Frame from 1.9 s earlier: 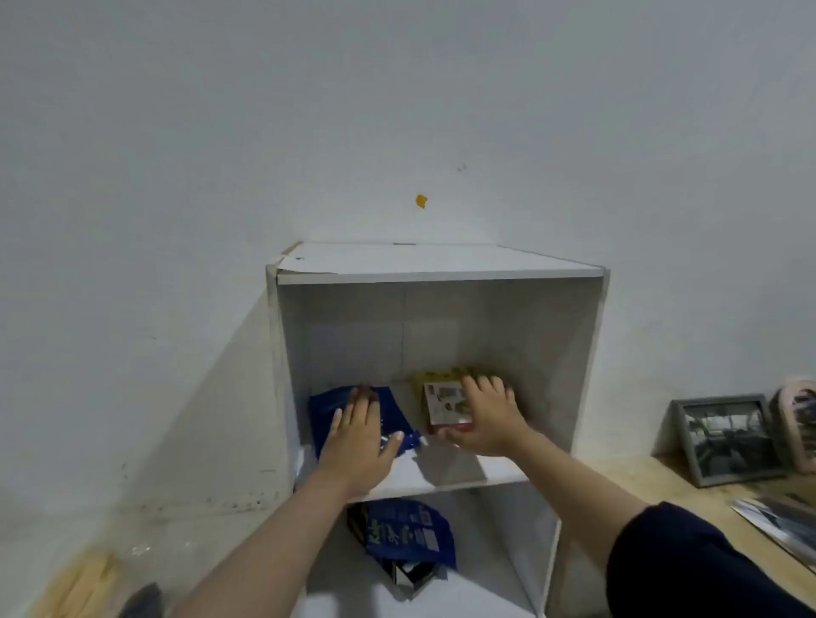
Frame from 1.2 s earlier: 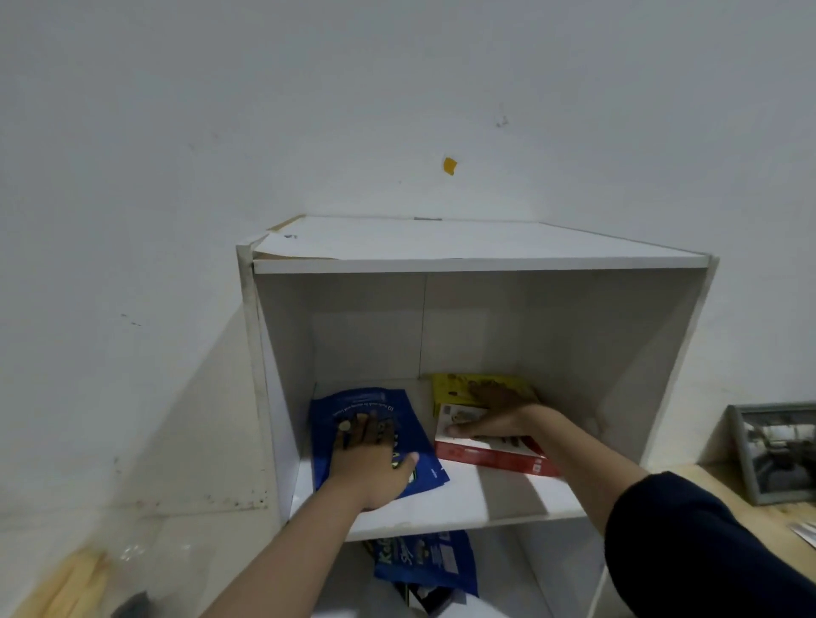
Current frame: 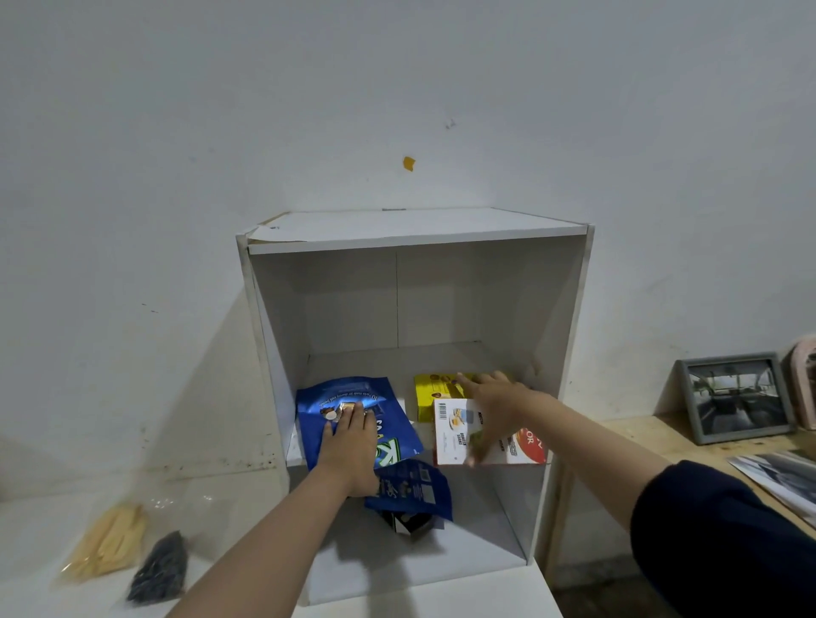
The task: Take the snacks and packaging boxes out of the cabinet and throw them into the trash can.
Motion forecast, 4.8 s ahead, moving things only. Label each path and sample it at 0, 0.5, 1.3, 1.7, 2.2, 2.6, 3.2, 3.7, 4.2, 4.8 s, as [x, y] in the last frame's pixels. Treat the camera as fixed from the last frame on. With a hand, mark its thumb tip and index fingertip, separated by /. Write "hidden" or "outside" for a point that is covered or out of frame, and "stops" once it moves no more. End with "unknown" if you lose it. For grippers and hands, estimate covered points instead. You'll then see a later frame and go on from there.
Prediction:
blue Kalpa snack pouch: [357, 427] [356, 422] [356, 420] [357, 449] outside outside hidden hidden hidden hidden
Astor box and yellow box: [482, 424] [482, 424] [483, 404] [533, 447] [475, 617] outside hidden hidden hidden hidden
left hand: [372, 477]/[371, 408] [373, 475]/[372, 409] [359, 469]/[373, 413] [362, 481]/[372, 468] outside outside unknown
right hand: [466, 460]/[455, 375] [454, 444]/[453, 384] [446, 413]/[473, 386] [477, 456]/[511, 423] [434, 549]/[453, 573] outside unknown

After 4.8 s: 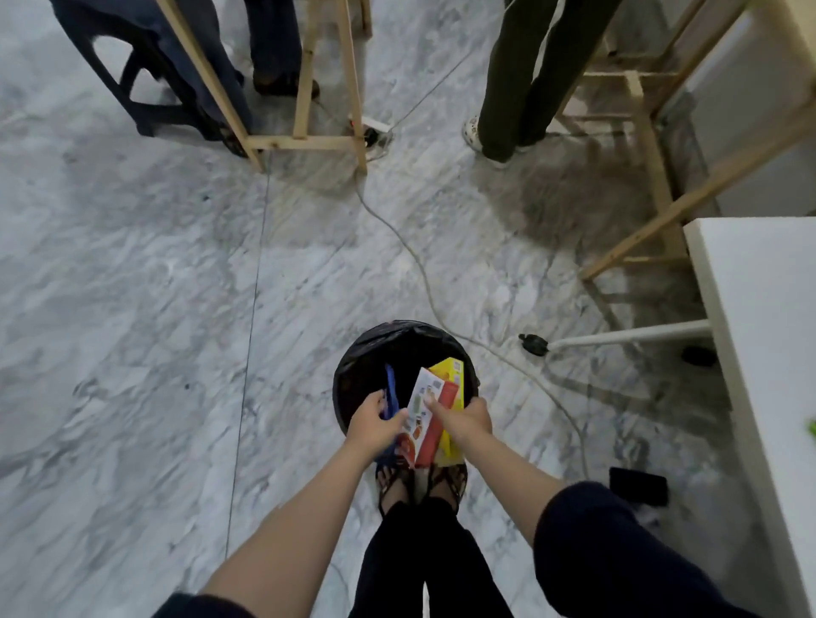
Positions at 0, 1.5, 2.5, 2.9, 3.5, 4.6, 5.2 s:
left hand: [408, 410]/[387, 396] outside outside outside unknown
right hand: [427, 395]/[463, 403] outside unknown

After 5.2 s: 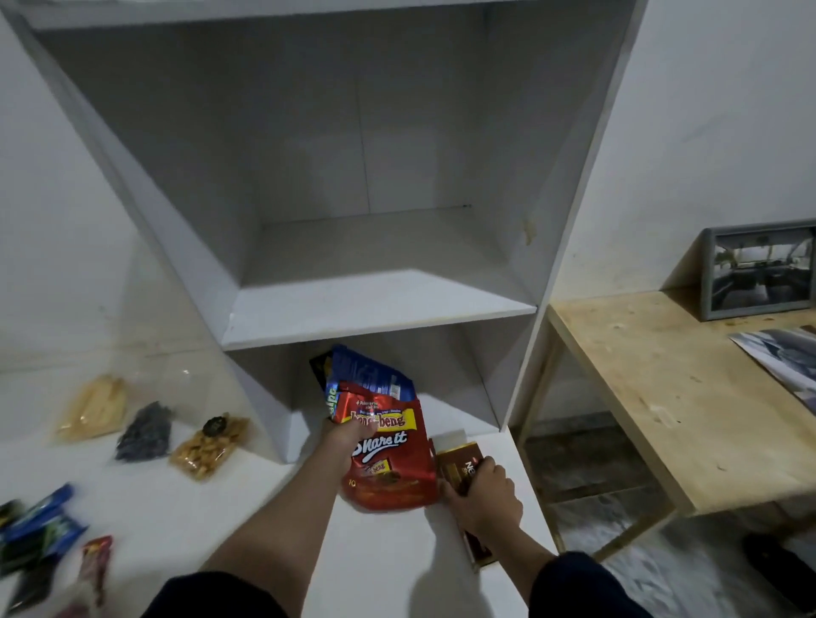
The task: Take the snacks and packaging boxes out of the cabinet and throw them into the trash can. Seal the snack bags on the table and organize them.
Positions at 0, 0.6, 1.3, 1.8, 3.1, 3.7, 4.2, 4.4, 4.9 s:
red Beng-Beng snack pouch: [386, 450] [353, 579] outside hidden outside outside outside outside hidden
brown Nextar box: [469, 497] [467, 517] outside outside outside outside outside outside hidden
blue pouch with black snack package: [366, 378] [322, 494] hidden hidden outside outside hidden hidden hidden
left hand: [382, 431]/[368, 427] [342, 583]/[328, 563] unknown
right hand: [438, 478]/[477, 468] [432, 529]/[477, 505] outside unknown

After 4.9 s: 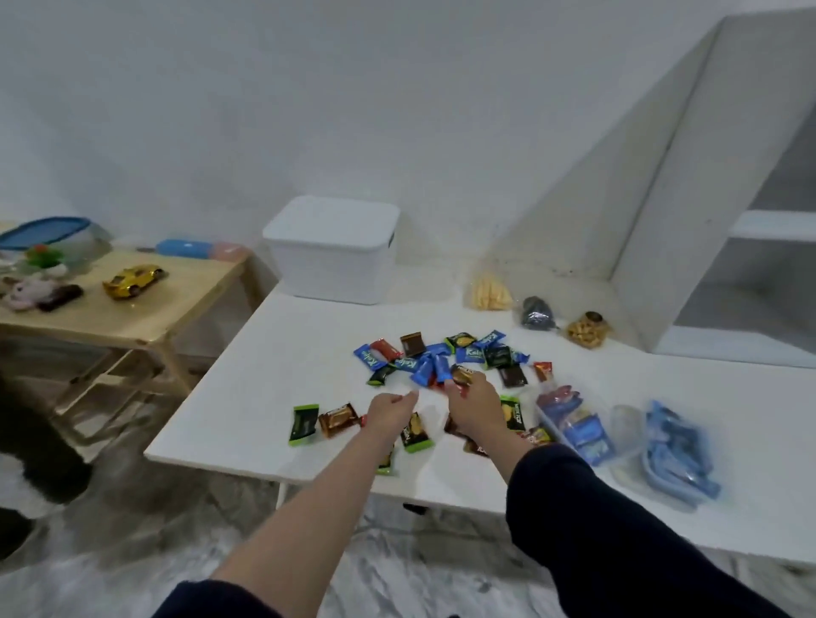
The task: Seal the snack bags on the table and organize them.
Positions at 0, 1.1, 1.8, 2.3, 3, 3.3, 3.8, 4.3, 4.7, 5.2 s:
clear bag of yellow stick snacks: [490, 293] [484, 285] [489, 237] [537, 225] [535, 236] [552, 243] [545, 244] stops
left hand: [416, 388]/[410, 408] [477, 281]/[468, 296] [489, 246]/[482, 240] [522, 221]/[506, 209] [518, 190]/[521, 195] [528, 196]/[527, 196] [543, 198]/[543, 199] [546, 194]/[549, 193] [547, 196]/[547, 195] [542, 197]/[540, 199]
right hand: [447, 381]/[467, 378] [491, 286]/[497, 280] [493, 229]/[500, 232] [557, 206]/[538, 209] [571, 199]/[569, 202] [579, 188]/[579, 193] [562, 195]/[565, 190] [562, 195]/[563, 198] [558, 197]/[560, 199] [554, 198]/[554, 200]

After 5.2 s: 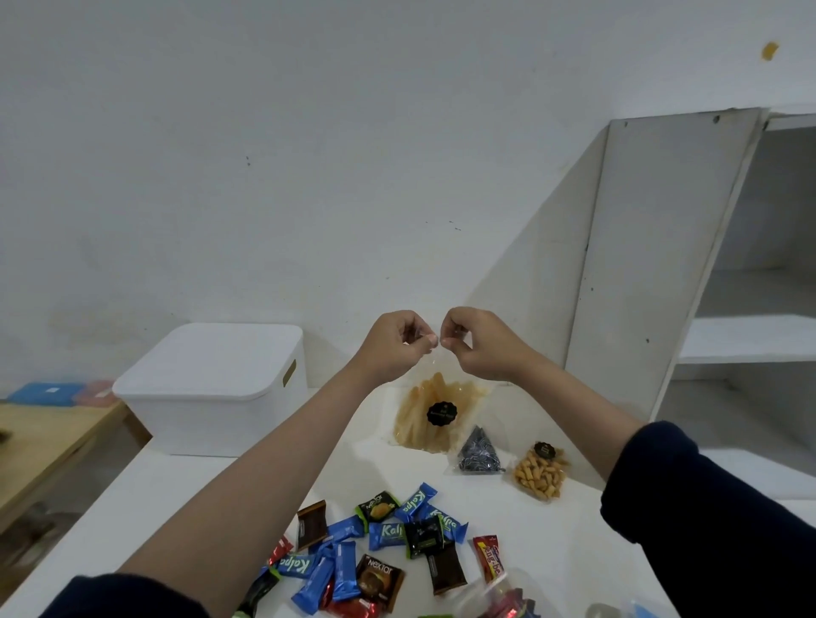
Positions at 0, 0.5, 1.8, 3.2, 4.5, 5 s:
left hand: [431, 339]/[429, 342] [416, 341]/[413, 346] [419, 339]/[419, 345] [435, 352]/[431, 357] [430, 350]/[431, 352] [409, 378]/[406, 367]

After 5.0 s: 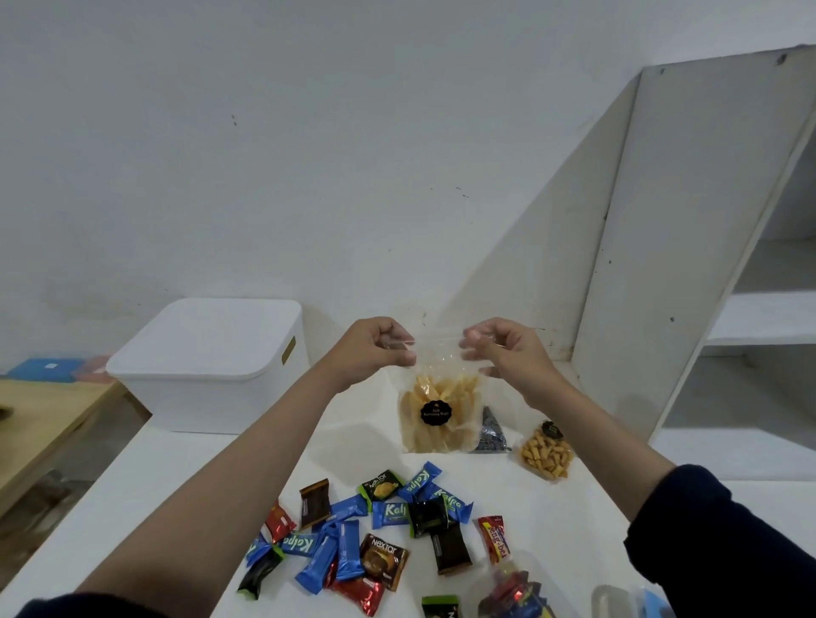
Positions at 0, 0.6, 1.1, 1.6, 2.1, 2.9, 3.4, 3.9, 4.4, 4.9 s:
clear bag of yellow stick snacks: [439, 408] [442, 413] [436, 415] [427, 414] [423, 403] [397, 420] [397, 430] stops
clear bag of dark snacks: [491, 432] [491, 432] [491, 432] [491, 432] [491, 432] [491, 432] [474, 419] [462, 369] [486, 382] [488, 381]
left hand: [413, 361]/[410, 349] [427, 358]/[410, 356] [433, 396]/[432, 387] [412, 376]/[413, 372] [391, 358]/[376, 368] [390, 421]/[362, 414] [471, 417]/[454, 416] [475, 381]/[469, 363] [456, 319]/[451, 315] [464, 315]/[471, 315]
right hand: [467, 332]/[465, 337] [443, 386]/[456, 388] [442, 392]/[445, 398] [450, 382]/[449, 379] [437, 401]/[448, 396] [422, 425]/[427, 406] [480, 416]/[488, 397] [471, 352]/[480, 340] [514, 326]/[485, 335] [529, 310]/[526, 315]

